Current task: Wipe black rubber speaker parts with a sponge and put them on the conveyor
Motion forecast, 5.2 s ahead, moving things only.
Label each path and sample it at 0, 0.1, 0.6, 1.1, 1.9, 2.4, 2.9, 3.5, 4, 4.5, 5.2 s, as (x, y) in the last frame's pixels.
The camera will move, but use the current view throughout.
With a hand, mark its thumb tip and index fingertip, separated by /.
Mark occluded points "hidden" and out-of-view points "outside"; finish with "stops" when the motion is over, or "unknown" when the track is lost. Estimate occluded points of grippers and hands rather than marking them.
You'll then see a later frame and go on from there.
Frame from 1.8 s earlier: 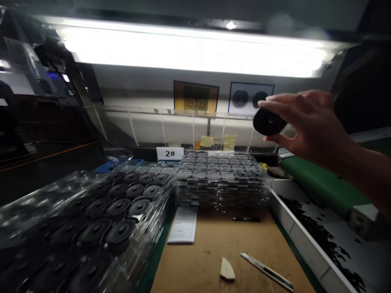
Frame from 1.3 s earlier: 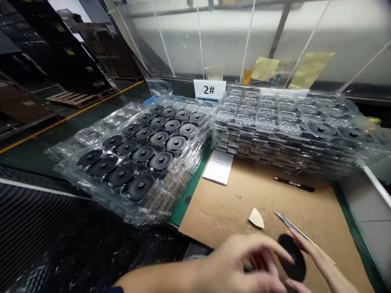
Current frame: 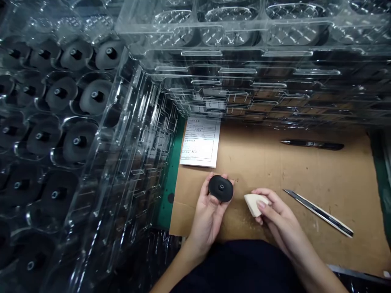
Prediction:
black rubber speaker part: (221, 188) (223, 188) (224, 187) (225, 186) (251, 250) outside outside (262, 267) (259, 256) outside outside
cream wedge sponge: (256, 203) (256, 205) (239, 188) (237, 200) (265, 256) outside (301, 271) (293, 230) (291, 252) outside hidden
left hand: (215, 194)/(213, 176) (218, 195)/(215, 177) (223, 195)/(216, 178) (224, 195)/(217, 177) (258, 290)/(250, 221) outside/(258, 251) outside/(270, 251) (249, 292)/(252, 221) (261, 280)/(252, 229) outside/(261, 261) outside/(257, 244)
right hand: (258, 202)/(253, 194) (258, 200)/(252, 194) (237, 197)/(230, 193) (239, 196)/(231, 191) outside/(251, 275) outside outside (291, 234)/(279, 215) outside outside/(256, 277) (257, 252)/(245, 248)

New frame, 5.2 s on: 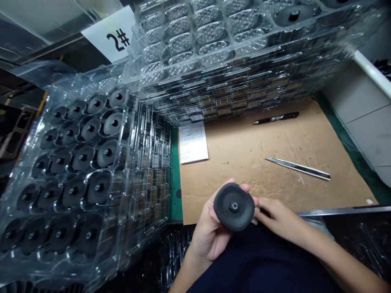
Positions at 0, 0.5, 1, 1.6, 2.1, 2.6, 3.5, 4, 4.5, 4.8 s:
black rubber speaker part: (234, 207) (242, 210) (234, 201) (227, 199) (226, 201) (231, 195) (229, 184) (233, 195) (235, 200) (226, 199)
cream wedge sponge: hidden hidden (238, 178) (216, 203) (242, 205) (217, 213) (216, 192) (241, 183) (226, 172) (251, 188)
left hand: (219, 211)/(232, 184) (228, 207)/(240, 194) (222, 206)/(228, 179) (218, 202)/(221, 178) (220, 216)/(219, 180) (233, 205)/(235, 185) (220, 195)/(221, 172) (220, 207)/(224, 175) (222, 198)/(235, 178) (206, 198)/(227, 179)
right hand: (252, 210)/(244, 211) (254, 198)/(232, 197) (253, 182)/(236, 180) (246, 214)/(226, 195) (251, 213)/(234, 203) (234, 216)/(214, 213) (235, 204)/(218, 193) (252, 199)/(234, 188) (244, 176)/(229, 174) (250, 187)/(242, 184)

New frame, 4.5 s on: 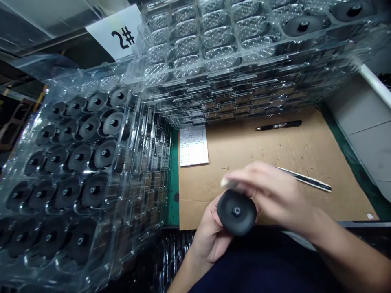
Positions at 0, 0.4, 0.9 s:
black rubber speaker part: (236, 212) (226, 209) (227, 232)
cream wedge sponge: (229, 182) (252, 197) (240, 187)
left hand: (223, 210)/(237, 188) (207, 207)/(228, 189) (217, 239)/(216, 200)
right hand: (247, 187)/(231, 184) (250, 196)/(242, 193) (251, 198)/(245, 183)

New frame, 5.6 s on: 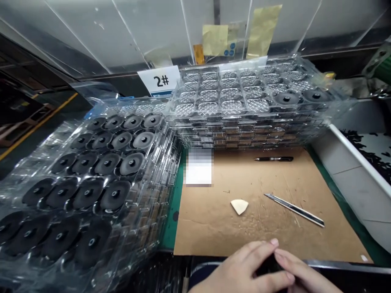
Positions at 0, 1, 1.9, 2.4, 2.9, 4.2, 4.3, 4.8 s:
black rubber speaker part: (270, 269) (211, 202) (211, 202) (216, 206) (217, 213) (232, 229) (233, 223) (236, 247)
cream wedge sponge: (239, 207) (216, 203) (220, 194) (213, 212) hidden (230, 208) (230, 209) (233, 219)
left hand: outside/(280, 246) (209, 206)/(205, 196) (209, 206)/(205, 196) (214, 213)/(214, 198) (221, 225)/(212, 198) (237, 233)/(232, 207) (236, 236)/(230, 208) (234, 247)/(236, 231)
right hand: (275, 252)/(255, 254) (221, 203)/(216, 202) (223, 206)/(217, 204) (222, 207)/(214, 200) (228, 267)/(213, 261) (243, 230)/(231, 217) (244, 241)/(229, 229) (238, 230)/(222, 226)

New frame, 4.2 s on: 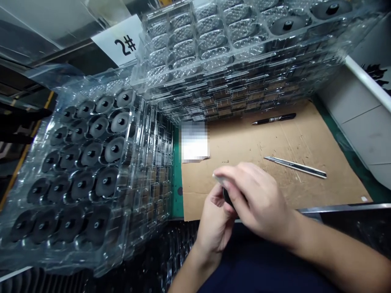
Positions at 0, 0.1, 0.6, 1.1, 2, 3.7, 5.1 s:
black rubber speaker part: (228, 197) (228, 192) (232, 213) (226, 212) (221, 199) (231, 208) hidden
cream wedge sponge: (219, 179) (219, 180) (224, 189) (223, 191) (220, 194) (223, 193) (211, 212)
left hand: (232, 200)/(228, 177) (231, 204)/(226, 178) (229, 214)/(232, 198) (221, 211)/(229, 188) (215, 214)/(218, 180) (222, 210)/(230, 190) unknown
right hand: (237, 197)/(222, 187) (238, 208)/(222, 199) (231, 199)/(215, 197) (229, 191)/(215, 187) (244, 200)/(223, 194) (241, 200)/(224, 200) (236, 212)/(218, 213)

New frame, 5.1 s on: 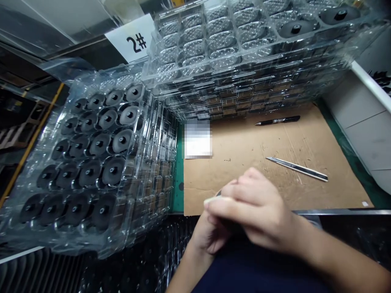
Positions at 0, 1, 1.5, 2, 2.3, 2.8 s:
black rubber speaker part: hidden (228, 185) (232, 192) (233, 205) (229, 192) (237, 206)
cream wedge sponge: (211, 201) (213, 190) (242, 186) (249, 190) (253, 192) (224, 187)
right hand: (235, 202)/(218, 203) (230, 203)/(215, 191) (252, 196)/(238, 187) (238, 191)/(221, 192) (250, 193)/(243, 194) (253, 192)/(233, 187)

